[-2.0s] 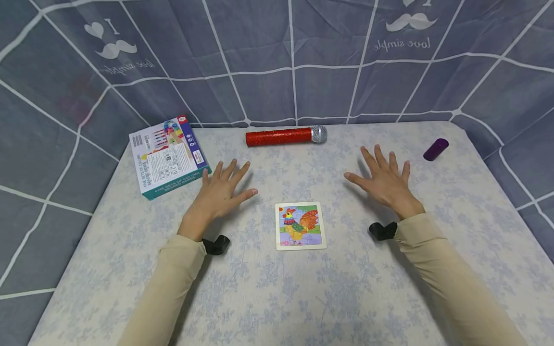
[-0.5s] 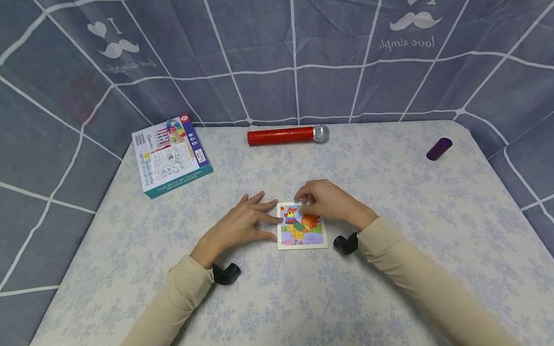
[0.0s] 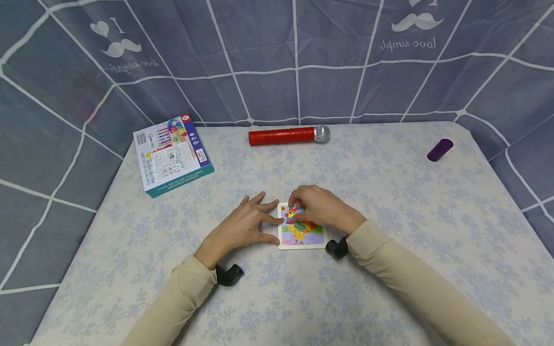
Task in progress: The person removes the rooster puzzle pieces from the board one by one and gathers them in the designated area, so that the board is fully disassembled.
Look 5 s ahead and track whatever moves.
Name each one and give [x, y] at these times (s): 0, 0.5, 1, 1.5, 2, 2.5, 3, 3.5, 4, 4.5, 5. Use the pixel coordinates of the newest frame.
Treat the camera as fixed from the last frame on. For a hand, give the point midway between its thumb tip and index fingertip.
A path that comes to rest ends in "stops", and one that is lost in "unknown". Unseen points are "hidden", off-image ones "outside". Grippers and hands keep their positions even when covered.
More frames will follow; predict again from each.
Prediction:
puzzle piece with sun and rooster head: [287, 212] [287, 212] [287, 212] [287, 212] [288, 213] [288, 213] [287, 213] [287, 213] [287, 212] [291, 211] [326, 211]
right hand: [289, 214] [288, 214] [288, 214] [285, 215] [287, 215] [287, 214] [287, 213] [288, 213] [286, 211] [290, 207] [325, 204]

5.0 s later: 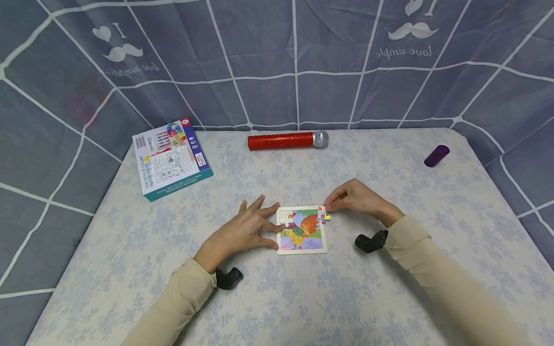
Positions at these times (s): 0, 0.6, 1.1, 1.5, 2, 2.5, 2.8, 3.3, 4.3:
puzzle piece with sun and rooster head: [325, 214] [343, 214] [342, 216] [343, 216] [343, 220] stops
right hand: [323, 208] [341, 209] [341, 210] [341, 209] [332, 204] [300, 214] [293, 217] [293, 218] [293, 212]

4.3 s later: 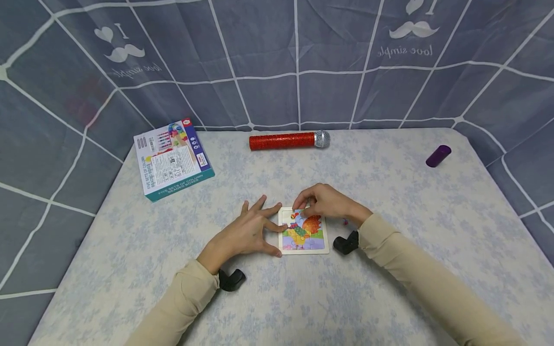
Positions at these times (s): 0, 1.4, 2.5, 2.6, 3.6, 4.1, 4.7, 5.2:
puzzle piece with blue sky and red comb: [300, 215] [300, 216] [300, 217] [300, 216] [322, 215] [354, 214] [366, 214] [365, 216]
right hand: [295, 213] [297, 219] [297, 221] [297, 220] [321, 209] [352, 208] [364, 209] [364, 211]

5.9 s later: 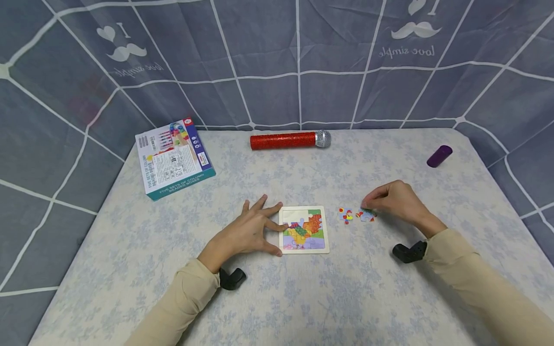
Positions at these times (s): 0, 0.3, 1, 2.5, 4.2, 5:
puzzle piece with green corner and red tail: [315, 216] [315, 216] [315, 216] [314, 215] [385, 218] [387, 217]
right hand: [361, 205] [335, 204] [305, 211] [307, 211] [379, 208] [379, 207]

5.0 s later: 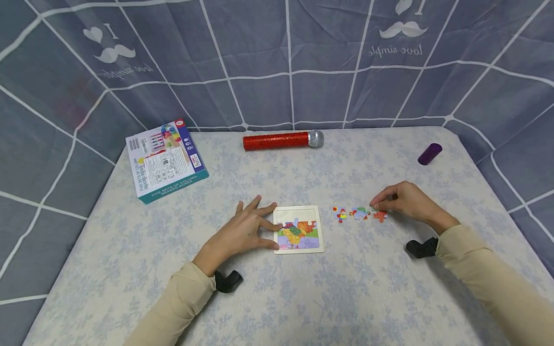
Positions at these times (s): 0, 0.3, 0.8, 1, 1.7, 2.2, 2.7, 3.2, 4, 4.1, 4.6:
right hand: [372, 206] [372, 206] [371, 206] [371, 206] [350, 203] [290, 223] [286, 229] stops

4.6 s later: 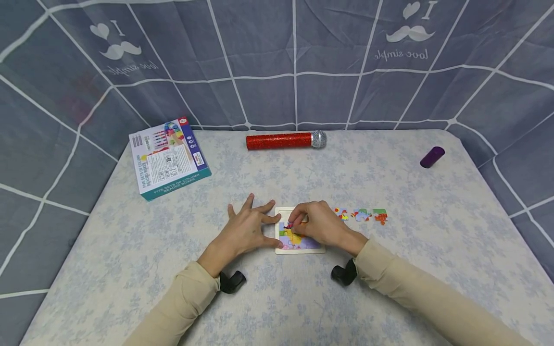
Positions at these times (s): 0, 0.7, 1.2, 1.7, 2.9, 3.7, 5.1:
puzzle piece with purple neck and grass: [287, 229] [306, 228] [343, 231] [344, 232] hidden hidden [341, 235]
puzzle piece with green and yellow rooster body: [298, 230] [298, 230] [298, 230] [298, 230] [298, 230] [300, 230] [352, 232]
right hand: [289, 228] [310, 226] [344, 227] [346, 230] [318, 222] [301, 228] [354, 226]

